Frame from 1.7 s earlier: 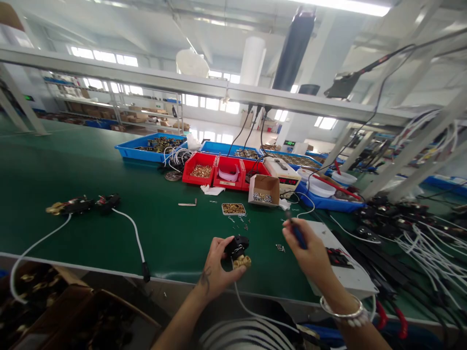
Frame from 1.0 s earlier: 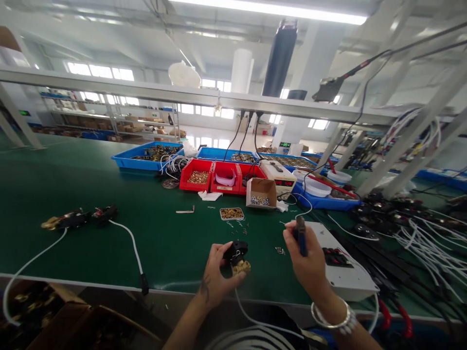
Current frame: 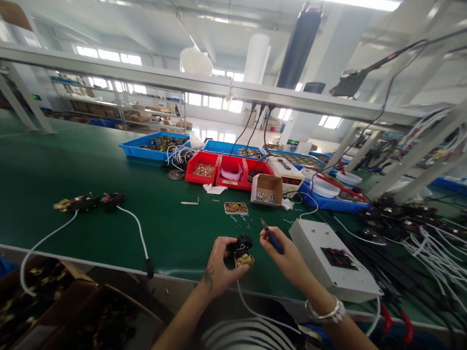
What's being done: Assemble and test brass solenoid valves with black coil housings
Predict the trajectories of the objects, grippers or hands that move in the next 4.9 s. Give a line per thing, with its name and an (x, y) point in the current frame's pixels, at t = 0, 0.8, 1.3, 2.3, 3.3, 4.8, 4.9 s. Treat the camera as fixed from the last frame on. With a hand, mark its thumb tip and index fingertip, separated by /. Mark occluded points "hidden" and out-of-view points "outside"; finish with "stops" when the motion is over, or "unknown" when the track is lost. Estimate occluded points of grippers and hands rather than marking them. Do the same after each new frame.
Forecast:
brass valve with black housing and white cable: (242, 250) (241, 252) (239, 251) (242, 253) (237, 244) (284, 295) (286, 294)
blue-handled pliers: (271, 237) (302, 233) (262, 258) (263, 257) (259, 250) hidden hidden
left hand: (244, 266)/(238, 244) (243, 266)/(236, 255) (244, 268)/(235, 237) (246, 270)/(239, 239) (241, 263)/(234, 239) (275, 320)/(264, 266) (278, 319)/(267, 273)
right hand: (263, 240)/(261, 237) (285, 233)/(283, 227) (273, 251)/(266, 247) (276, 248)/(268, 244) (271, 234)/(274, 234) unknown

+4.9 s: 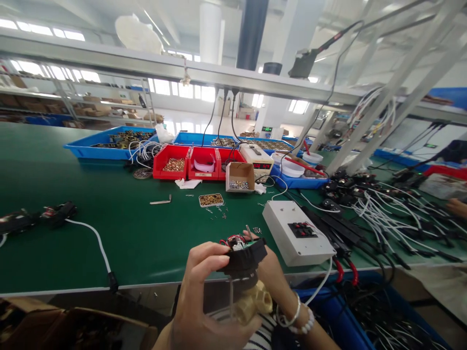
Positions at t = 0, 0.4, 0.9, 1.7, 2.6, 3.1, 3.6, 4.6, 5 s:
brass valve with black housing and white cable: (246, 274) (236, 264) (219, 249) (215, 239) (216, 242) (217, 240) (218, 241) (217, 241) (213, 236)
blue-handled pliers: hidden hidden (243, 238) (247, 240) (258, 224) (235, 237) (275, 218) (240, 240) (251, 218)
left hand: (242, 298)/(225, 259) (245, 284)/(237, 265) (224, 268)/(218, 257) (218, 252)/(211, 242) (219, 254)/(210, 245) (219, 254)/(210, 246) (219, 254)/(210, 247) (219, 254)/(203, 226) (213, 247)/(200, 227)
right hand: (245, 244)/(240, 232) (247, 257)/(229, 241) (228, 246)/(211, 236) (250, 245)/(248, 250) (251, 225)/(245, 220) (250, 232)/(243, 228) (260, 219)/(253, 213) (246, 223)/(249, 222) (250, 240)/(241, 239)

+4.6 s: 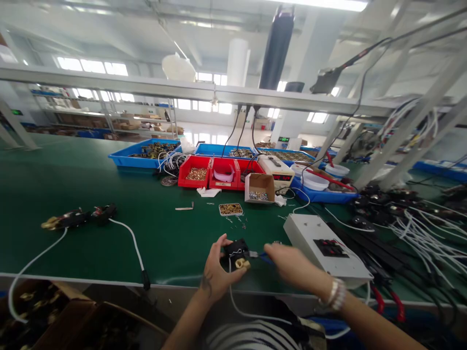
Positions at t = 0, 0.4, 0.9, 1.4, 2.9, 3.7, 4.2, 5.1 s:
brass valve with black housing and white cable: (239, 255) (235, 250) (231, 253) (267, 267) (245, 266) (240, 254) (241, 254) (239, 242)
blue-handled pliers: (262, 257) (273, 235) (276, 219) stops
black mallet: hidden hidden hidden hidden (276, 255) (303, 236) (355, 262) (291, 237)
left hand: (241, 269)/(225, 238) (234, 261)/(221, 239) (235, 259)/(215, 237) (266, 283)/(262, 259) (245, 281)/(240, 271) (241, 268)/(233, 259) (242, 269)/(228, 238) (242, 262)/(225, 232)
right hand: (269, 239)/(271, 238) (272, 258)/(263, 255) (274, 233)/(278, 207) (278, 259)/(259, 245) (245, 263)/(239, 253) (302, 262)/(292, 258) (299, 273)/(299, 281) (283, 259)/(288, 268)

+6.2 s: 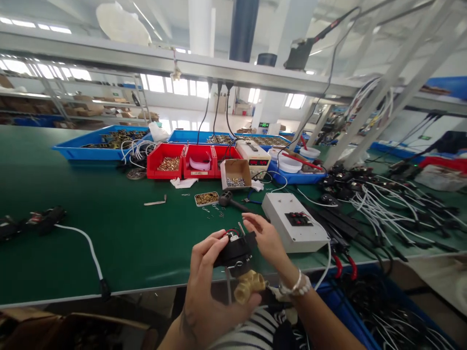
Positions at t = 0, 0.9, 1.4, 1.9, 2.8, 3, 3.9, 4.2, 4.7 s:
brass valve with black housing and white cable: (238, 262) (243, 271) (246, 278) (243, 279) (236, 273) (236, 270) (217, 240) (215, 241) (222, 247)
left hand: (251, 284)/(228, 239) (256, 299)/(240, 277) (258, 306)/(241, 287) (258, 313)/(231, 274) (247, 295)/(230, 283) (243, 292)/(227, 270) (222, 248)/(211, 226) (219, 239)/(210, 224) (222, 241)/(214, 235)
right hand: (245, 220)/(240, 216) (251, 263)/(235, 243) (250, 278)/(231, 250) (248, 287)/(228, 249) (241, 274)/(224, 247) (236, 272)/(217, 247) (277, 198)/(280, 197) (281, 200)/(281, 202) (244, 214)/(246, 209)

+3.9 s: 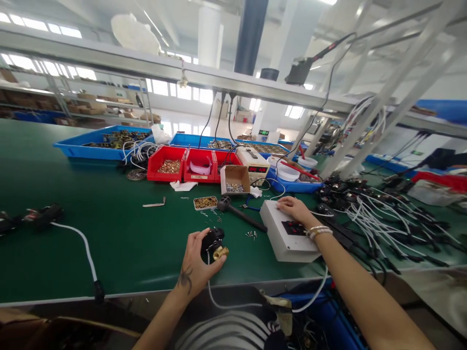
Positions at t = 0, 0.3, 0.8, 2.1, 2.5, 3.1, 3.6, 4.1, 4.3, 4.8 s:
brass valve with black housing and white cable: (214, 244) (213, 245) (219, 251) (213, 241) (221, 247) (231, 260) (228, 264) stops
black mallet: (239, 214) (239, 214) (236, 213) (9, 159) stops
left hand: (219, 252)/(209, 229) (217, 243)/(207, 227) (219, 245)/(212, 238) (217, 248)/(211, 233) (218, 237)/(217, 232) (215, 240)/(227, 239) (212, 244)/(223, 240) (212, 246)/(225, 249) (211, 245)/(225, 249) (208, 243)/(221, 246)
right hand: (275, 204)/(277, 204) (278, 206)/(278, 208) (242, 218)/(244, 214) (269, 204)/(268, 206) (275, 208)/(277, 211) (275, 203)/(277, 211) (276, 201)/(277, 209) (274, 208)/(276, 209) stops

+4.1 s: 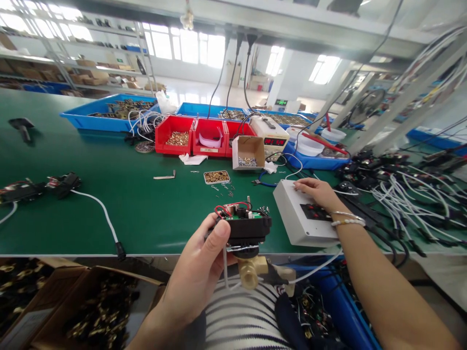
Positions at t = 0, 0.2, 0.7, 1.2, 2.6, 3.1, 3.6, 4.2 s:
brass valve with black housing and white cable: (246, 240) (244, 239) (243, 239) (240, 234) (200, 245) (187, 254) (187, 254) (188, 249)
left hand: (229, 218)/(242, 223) (228, 217)/(242, 222) (224, 216)/(236, 220) (222, 213)/(237, 218) (211, 220)/(225, 220) (199, 206)/(214, 231) (195, 211)/(215, 231) (205, 217)/(214, 226)
right hand: (293, 184)/(294, 187) (292, 186)/(293, 186) (292, 187)/(293, 187) (290, 188)/(292, 188) (289, 186)/(292, 187) (290, 179)/(292, 185) (291, 176)/(294, 185) (294, 172)/(295, 187)

